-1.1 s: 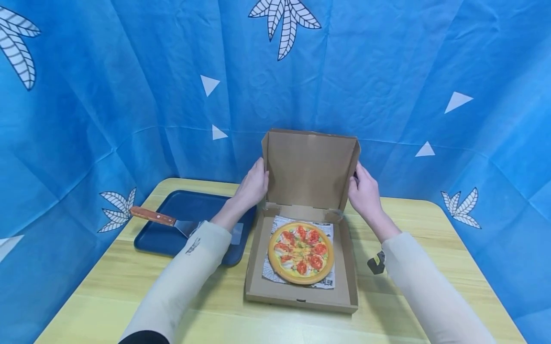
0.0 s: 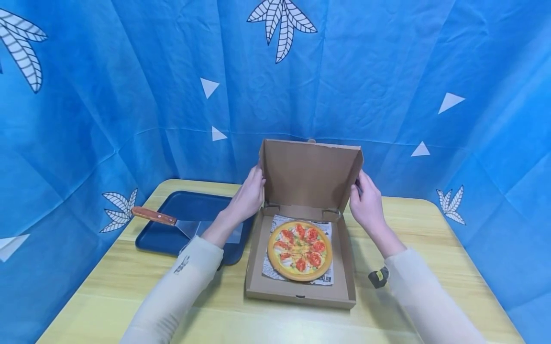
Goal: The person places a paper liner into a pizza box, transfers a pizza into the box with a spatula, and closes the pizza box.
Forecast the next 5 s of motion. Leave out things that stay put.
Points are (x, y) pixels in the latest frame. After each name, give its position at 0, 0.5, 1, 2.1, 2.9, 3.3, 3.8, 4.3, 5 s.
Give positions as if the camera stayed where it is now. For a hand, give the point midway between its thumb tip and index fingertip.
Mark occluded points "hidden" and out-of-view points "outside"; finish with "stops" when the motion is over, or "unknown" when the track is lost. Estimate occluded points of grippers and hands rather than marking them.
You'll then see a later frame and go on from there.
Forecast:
cardboard pizza box: (305, 208) (305, 210) (305, 211) (305, 214) (304, 234) (304, 240) (304, 248) (303, 253) (302, 254)
left hand: (261, 170) (259, 179) (257, 186) (250, 207) (253, 222) (255, 231) (255, 243) (255, 256) (256, 266)
right hand: (352, 175) (351, 186) (350, 195) (350, 218) (351, 231) (350, 241) (349, 250) (346, 261) (340, 274)

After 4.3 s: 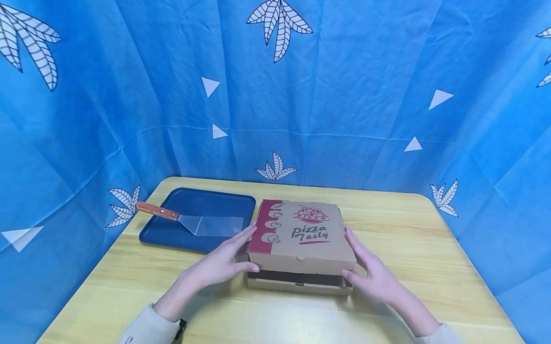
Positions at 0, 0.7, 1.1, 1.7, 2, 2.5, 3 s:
left hand: (255, 246) (256, 256) (256, 258) (261, 262) (260, 266) stops
right hand: (342, 251) (337, 263) (334, 267) (330, 271) stops

